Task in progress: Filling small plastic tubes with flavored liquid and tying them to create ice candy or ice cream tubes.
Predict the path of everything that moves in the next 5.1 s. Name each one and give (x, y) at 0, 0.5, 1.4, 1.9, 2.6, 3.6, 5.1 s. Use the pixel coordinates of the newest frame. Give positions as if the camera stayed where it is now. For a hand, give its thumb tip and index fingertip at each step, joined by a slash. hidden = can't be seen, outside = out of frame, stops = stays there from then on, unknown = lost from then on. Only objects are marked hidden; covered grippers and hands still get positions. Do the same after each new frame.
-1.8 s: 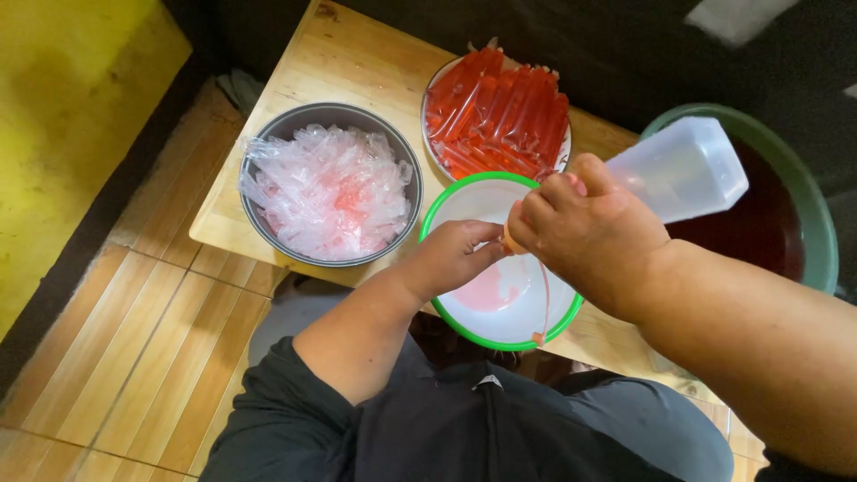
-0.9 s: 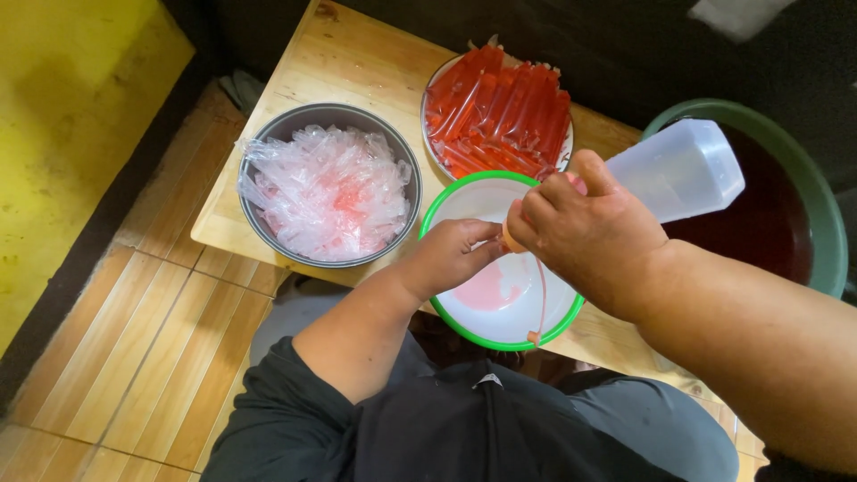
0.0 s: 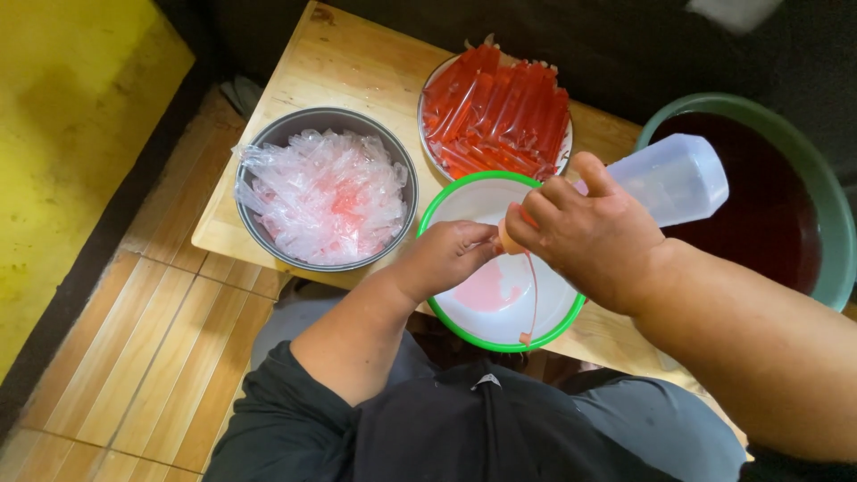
squeeze bottle with pink cap: (624, 191) (575, 227) (518, 239) stops
plastic tube of red liquid: hidden hidden (506, 273) (550, 313) hidden (592, 358) (566, 350)
left hand: (503, 246)/(503, 253) (490, 241)/(499, 236) (515, 254)/(526, 254) (543, 291)/(554, 261) (558, 358)/(570, 355) (592, 349)/(595, 354) (571, 323)/(584, 330)
right hand: (564, 228)/(528, 212) (534, 252)/(525, 207) (579, 263)/(578, 247) (551, 290)/(544, 284) (557, 347)/(566, 347) (544, 291)/(552, 283) (645, 349)/(635, 364)

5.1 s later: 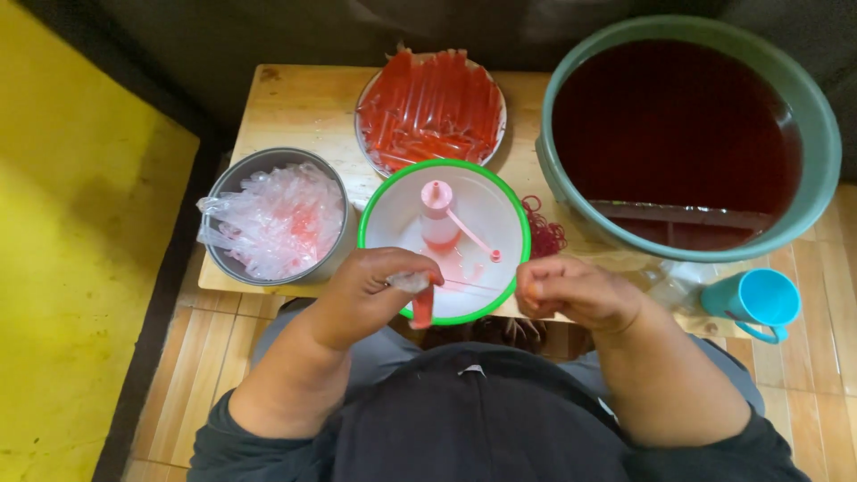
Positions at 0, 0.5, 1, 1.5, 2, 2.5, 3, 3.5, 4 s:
plastic tube of red liquid: (423, 303) (506, 309) (523, 269) (449, 410) (445, 277) (513, 254) (494, 382) (454, 341) (456, 349)
left hand: (424, 278)/(439, 282) (453, 310)/(465, 315) (428, 278)/(449, 293) (440, 305)/(462, 301) (425, 281)/(447, 276) (431, 304)/(464, 298) (452, 322)/(472, 315) (460, 333)/(474, 328) (454, 320)/(480, 311)
right hand: (537, 290)/(537, 307) (411, 410)/(408, 380) (420, 404)/(426, 372) (446, 312)/(453, 300) (473, 291)/(489, 292) (443, 353)/(448, 338) (464, 313)/(469, 302) (469, 309)/(473, 304) (447, 315)/(440, 289)

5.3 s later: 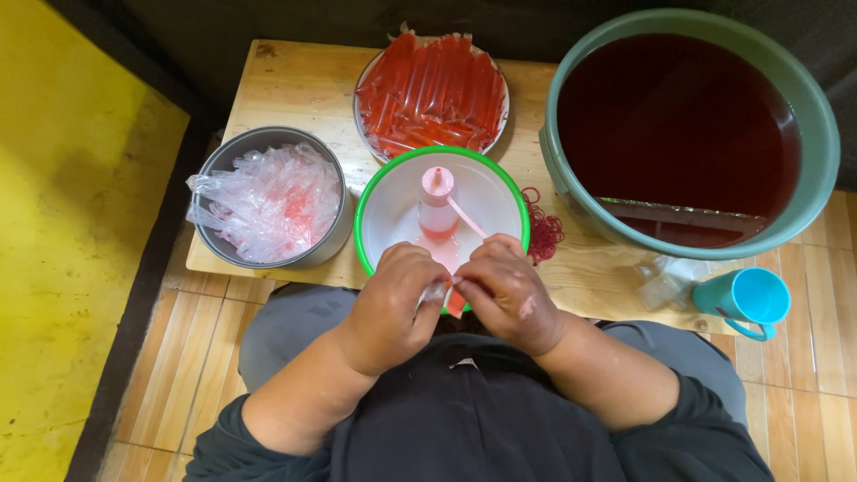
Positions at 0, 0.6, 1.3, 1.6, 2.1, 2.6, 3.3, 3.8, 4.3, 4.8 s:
plastic tube of red liquid: (455, 300) (459, 284) (453, 296) (433, 290) (423, 293) (417, 287) (436, 251) (430, 252) (404, 286) (440, 261)
left hand: (443, 280)/(447, 281) (454, 280)/(455, 277) (456, 264)/(467, 232) (460, 261)/(483, 251) (450, 252)/(465, 252) (438, 251)/(454, 256) (429, 244)/(443, 248) (435, 251)/(447, 249) (424, 241)/(435, 244) (438, 260)/(445, 259)
right hand: (455, 280)/(457, 276) (467, 269)/(466, 266) (460, 265)/(458, 264) (464, 255)/(460, 259) (452, 262)/(446, 255) (446, 250)/(462, 256) (457, 260)/(431, 237) (448, 255)/(434, 247) (433, 256)/(441, 242) (472, 253)/(447, 254)

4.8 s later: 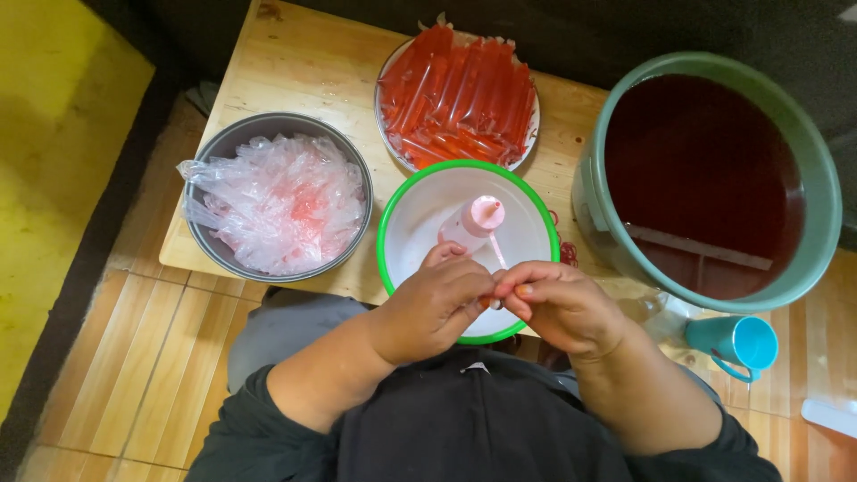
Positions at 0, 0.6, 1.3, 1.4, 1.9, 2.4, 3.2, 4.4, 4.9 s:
plastic tube of red liquid: (490, 297) (472, 291) (442, 300) (439, 286) (448, 306) (550, 235) (547, 83) (524, 104) (524, 104)
left hand: (493, 299)/(498, 297) (477, 289)/(484, 294) (454, 266)/(466, 273) (444, 265)/(454, 272) (438, 299)/(461, 299) (478, 292)/(485, 260) (460, 288)/(471, 267) (445, 259)/(463, 242) (283, 199)/(295, 180)
right hand: (523, 290)/(496, 289) (486, 293)/(468, 284) (531, 256)/(523, 228) (511, 277)/(506, 244) (436, 328)/(437, 288) (516, 255)/(529, 239) (536, 84)/(543, 86) (538, 161)/(534, 155) (540, 270)/(533, 265)

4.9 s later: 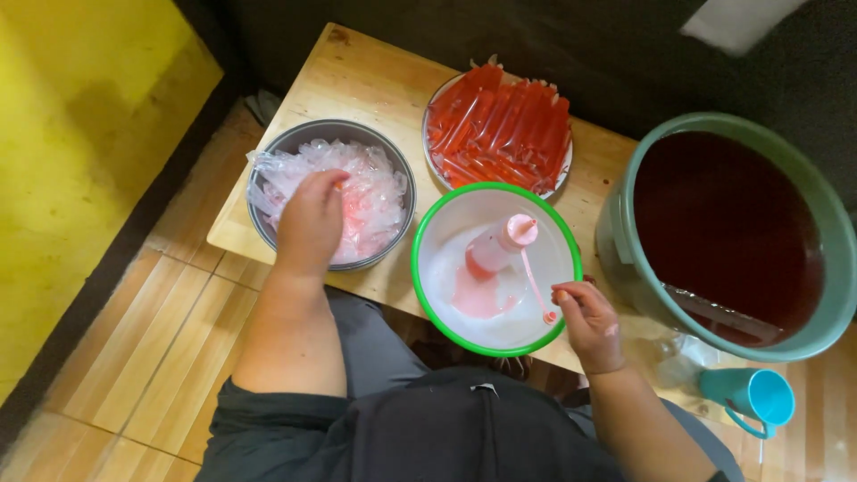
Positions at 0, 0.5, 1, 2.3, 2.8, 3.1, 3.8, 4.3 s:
empty clear plastic tube: hidden hidden hidden (484, 305) (471, 272) (473, 269) (522, 303) (522, 307)
left hand: (335, 192)/(348, 178) (392, 194)/(383, 182) (362, 169)/(369, 168) (467, 315)/(467, 325) (408, 276)/(410, 276) (404, 261)/(412, 255) (499, 309)/(504, 283) (523, 310)/(533, 296)
right hand: (562, 292)/(556, 287) (534, 309)/(530, 306) (527, 315)/(521, 311) (525, 274)/(523, 278) (542, 278)/(550, 278) (551, 282)/(558, 282) (542, 303)/(548, 304) (517, 316)/(520, 312)

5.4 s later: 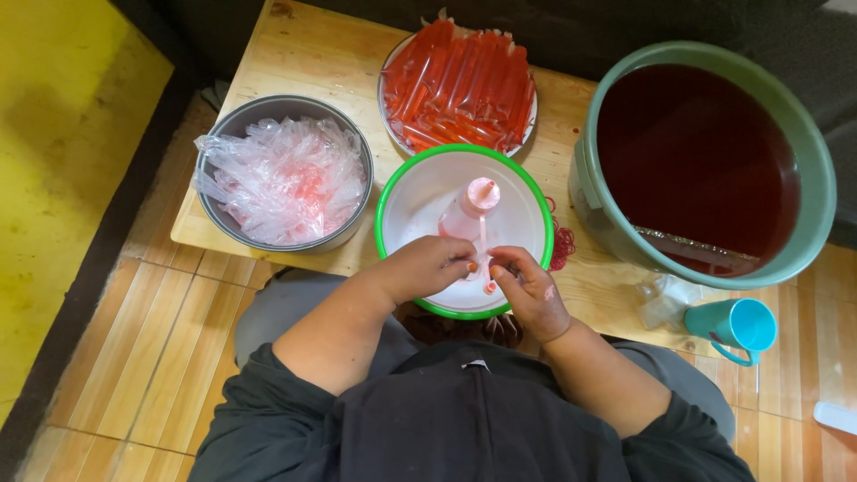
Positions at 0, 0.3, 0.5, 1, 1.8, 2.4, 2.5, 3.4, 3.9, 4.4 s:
left hand: (467, 266)/(473, 271) (472, 265)/(478, 262) (473, 265)/(476, 264) (473, 264)/(468, 266) (477, 265)/(480, 266) (483, 267)/(473, 266) (477, 256)/(473, 259) stops
right hand: (494, 269)/(491, 250) (494, 269)/(490, 254) (493, 269)/(488, 259) (498, 267)/(498, 252) (486, 270)/(483, 268) stops

